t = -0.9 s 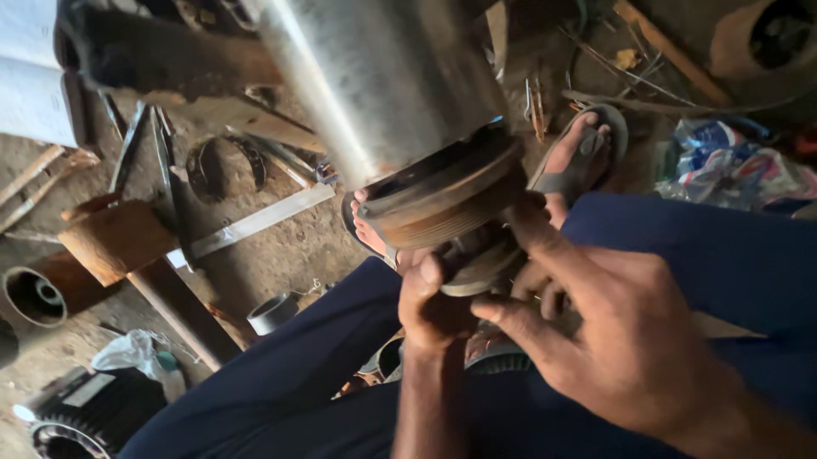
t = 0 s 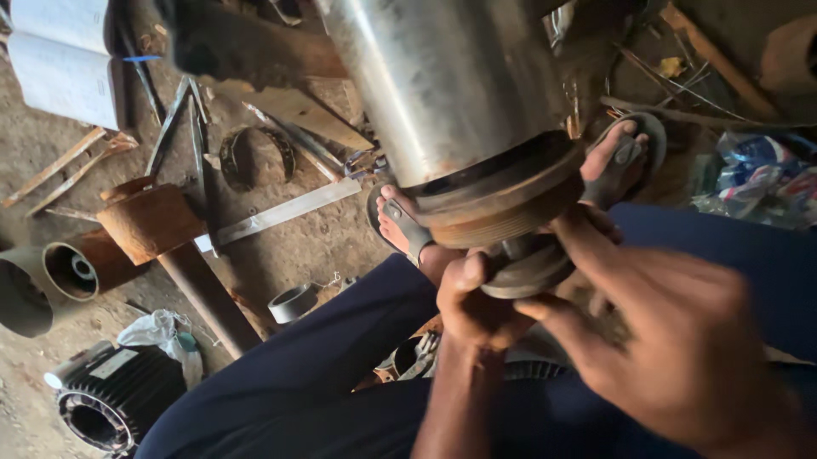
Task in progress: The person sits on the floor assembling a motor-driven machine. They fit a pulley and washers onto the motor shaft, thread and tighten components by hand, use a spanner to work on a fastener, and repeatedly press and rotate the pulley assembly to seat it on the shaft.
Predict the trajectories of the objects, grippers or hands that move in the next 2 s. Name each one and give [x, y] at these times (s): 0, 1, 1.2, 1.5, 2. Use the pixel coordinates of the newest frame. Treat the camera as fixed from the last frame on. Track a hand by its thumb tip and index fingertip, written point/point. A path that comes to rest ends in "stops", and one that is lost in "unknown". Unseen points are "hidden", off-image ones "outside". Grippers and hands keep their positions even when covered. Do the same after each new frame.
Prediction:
rusty round pulley assembly with end disc: [506, 214] [524, 205] [512, 202] [495, 200] [492, 211]
left hand: [468, 262]/[529, 216] [489, 264]/[581, 218] [478, 260]/[562, 208] [468, 255]/[539, 176] [469, 257]/[509, 203]
right hand: [534, 308]/[560, 217] [596, 220]/[588, 132] [564, 211]/[575, 126] [573, 209]/[558, 123] [554, 209]/[569, 135]

